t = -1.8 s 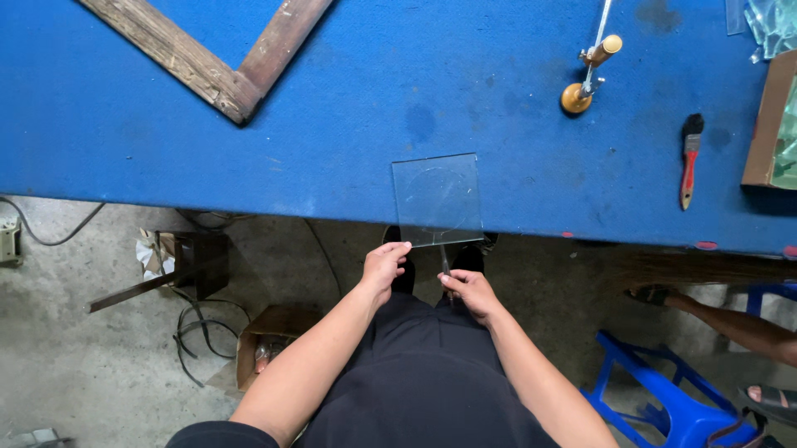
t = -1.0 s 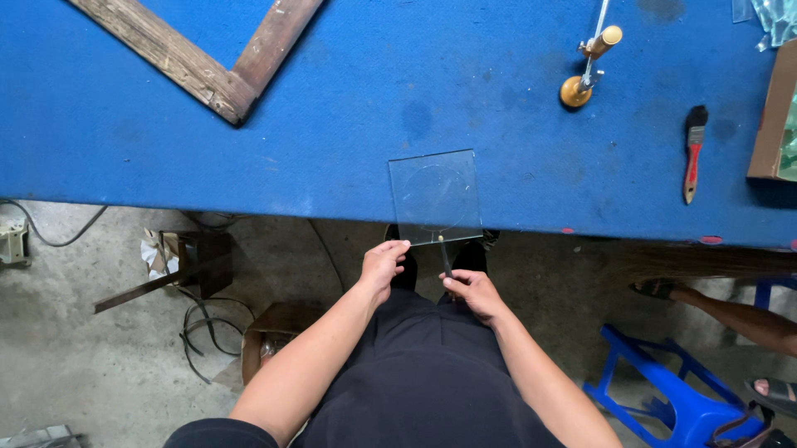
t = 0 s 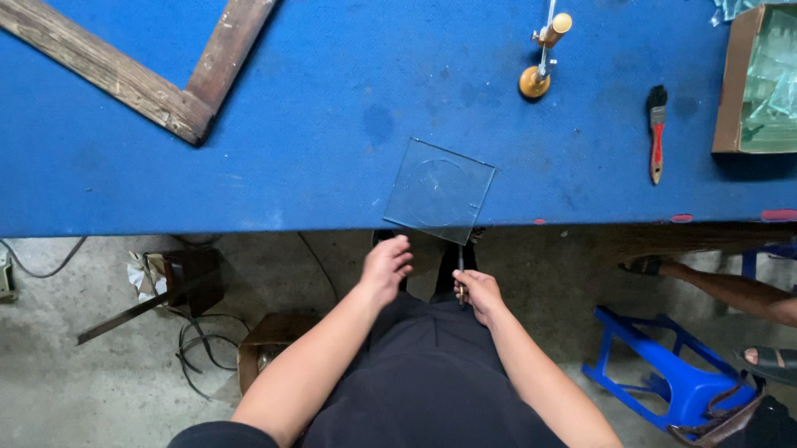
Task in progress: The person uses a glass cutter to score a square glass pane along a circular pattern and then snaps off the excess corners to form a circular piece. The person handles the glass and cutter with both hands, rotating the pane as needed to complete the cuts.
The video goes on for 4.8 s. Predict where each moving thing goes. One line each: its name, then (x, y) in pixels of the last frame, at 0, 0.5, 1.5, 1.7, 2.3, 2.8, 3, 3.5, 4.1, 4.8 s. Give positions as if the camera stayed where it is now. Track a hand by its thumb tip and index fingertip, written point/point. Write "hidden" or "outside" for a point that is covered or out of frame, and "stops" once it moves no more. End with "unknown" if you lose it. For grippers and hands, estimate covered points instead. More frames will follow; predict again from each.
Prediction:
square glass pane: (440, 190) (442, 190) (414, 195) (401, 196) (398, 195) (399, 199) stops
pen-style glass cutter: (461, 268) (459, 269) (454, 268) (451, 266) (452, 273) (448, 267) (437, 265) (421, 267) stops
left hand: (409, 238)/(405, 239) (416, 217)/(416, 230) (402, 246)/(404, 245) (376, 237)/(378, 238) (441, 230)/(439, 231) (409, 256)/(409, 254) (387, 259)/(386, 258) (381, 254)/(381, 251) stops
right hand: (454, 274)/(453, 276) (452, 274)/(452, 276) (447, 276)/(447, 278) (446, 275)/(447, 277) (445, 277)/(446, 278) (440, 276)/(441, 278) (434, 278)/(435, 278) (417, 279)/(418, 277) stops

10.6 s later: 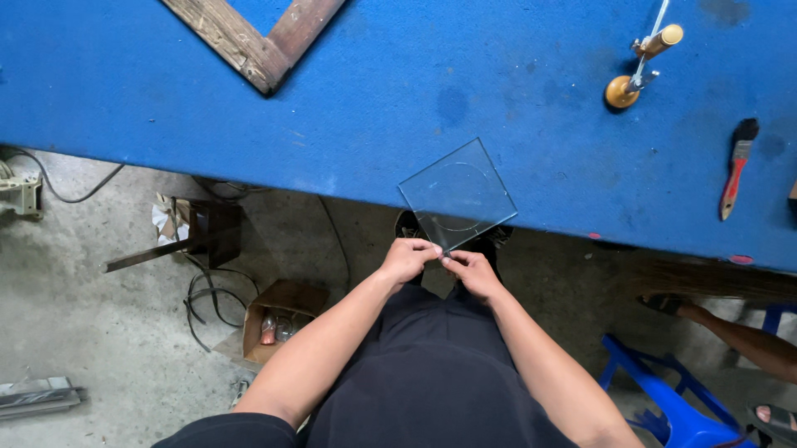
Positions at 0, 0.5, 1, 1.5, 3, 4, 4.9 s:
square glass pane: (457, 195) (466, 198) (465, 200) (465, 199) (466, 199) (435, 181) (424, 145)
pen-style glass cutter: (443, 245) (446, 245) (445, 247) (443, 245) (445, 246) (482, 253) (474, 257)
left hand: (440, 251)/(438, 251) (454, 262)/(454, 260) (455, 262)/(456, 261) (455, 261)/(456, 260) (454, 263)/(456, 260) (394, 212)/(393, 213) (386, 179)/(354, 176)
right hand: (441, 262)/(440, 258) (443, 264)/(442, 261) (442, 268)/(442, 262) (443, 264)/(441, 261) (443, 265)/(442, 260) (476, 264)/(477, 263) (469, 273)/(469, 272)

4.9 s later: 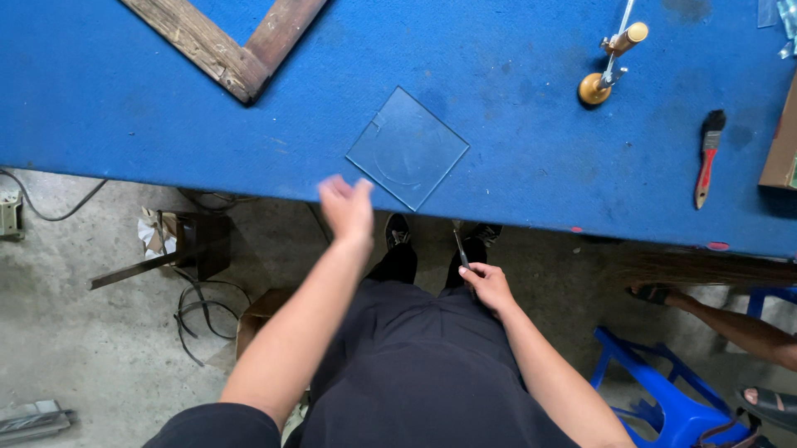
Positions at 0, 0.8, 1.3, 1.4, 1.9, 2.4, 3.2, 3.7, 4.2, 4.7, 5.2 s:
square glass pane: (407, 148) (408, 150) (412, 193) (414, 197) (435, 185) (431, 185) (432, 186) (432, 186) (433, 187) (438, 192) (443, 193)
pen-style glass cutter: (463, 256) (456, 255) (458, 256) (457, 258) (456, 254) (454, 258) (446, 256) (447, 255) (443, 250) (445, 252) (436, 251)
left hand: (372, 183)/(340, 182) (419, 190)/(402, 217) (415, 228)/(414, 231) (417, 232)/(418, 235) (423, 235)/(418, 229) (408, 230)/(405, 229) (406, 230)/(406, 229) (407, 231)/(406, 230) (411, 233)/(411, 233) (422, 242)/(421, 241) (427, 245)/(425, 243)
right hand: (459, 273)/(460, 272) (455, 269)/(456, 267) (457, 272)/(458, 269) (455, 272)/(456, 269) (454, 268)/(453, 267) (451, 268)/(449, 271) (442, 271)/(440, 267) (444, 267)/(441, 265) (441, 264)/(438, 261) (441, 263)/(439, 262) (434, 266)/(432, 261)

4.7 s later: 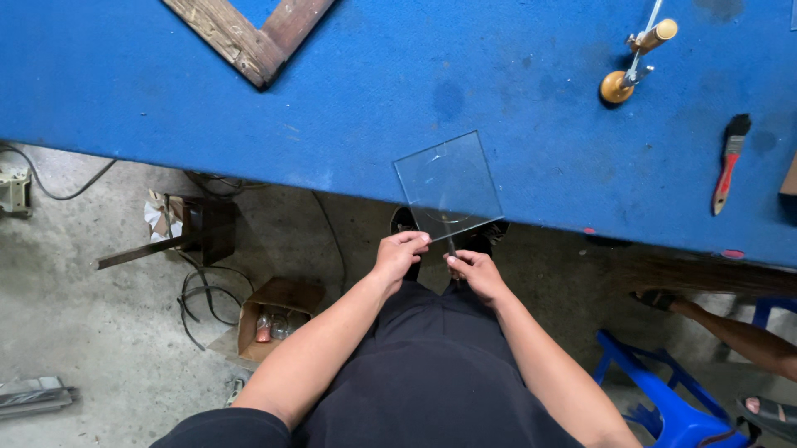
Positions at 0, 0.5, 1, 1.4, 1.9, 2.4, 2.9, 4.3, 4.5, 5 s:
square glass pane: (448, 187) (453, 188) (455, 190) (455, 190) (454, 191) (453, 192) (450, 188) (425, 173) (431, 173) (451, 185)
left hand: (429, 237)/(428, 236) (434, 240)/(432, 238) (440, 244)/(438, 243) (441, 245)/(439, 245) (441, 246)/(439, 245) (437, 245)/(435, 243) (427, 239)/(424, 237) (454, 216)/(452, 221) (451, 225)/(449, 228) (439, 239)/(438, 239)
right hand: (448, 259)/(445, 257) (441, 261)/(439, 257) (444, 255)/(442, 254) (442, 252)/(441, 251) (447, 259)/(445, 256) (454, 265)/(452, 261) (458, 264)/(455, 263) (460, 269)/(458, 268) (458, 271)/(457, 269) (442, 261)/(441, 257)

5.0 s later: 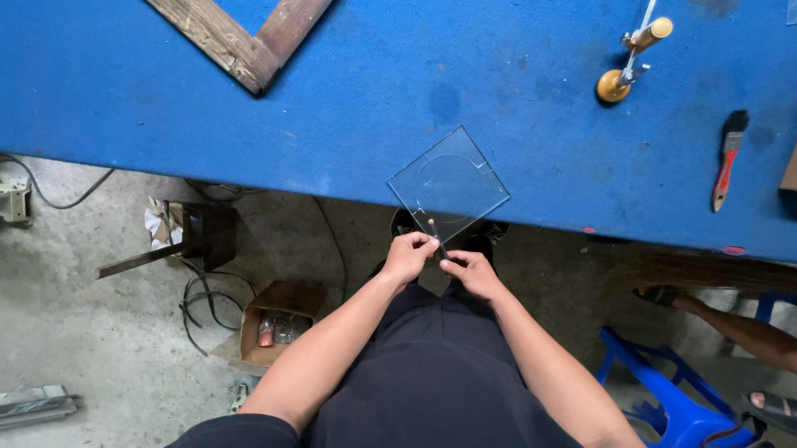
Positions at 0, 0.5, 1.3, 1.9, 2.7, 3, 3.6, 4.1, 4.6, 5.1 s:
square glass pane: (448, 187) (446, 187) (438, 186) (435, 185) stops
left hand: (437, 242)/(437, 241) (430, 242)/(430, 241) (416, 237)/(416, 236) (408, 233)/(408, 234) stops

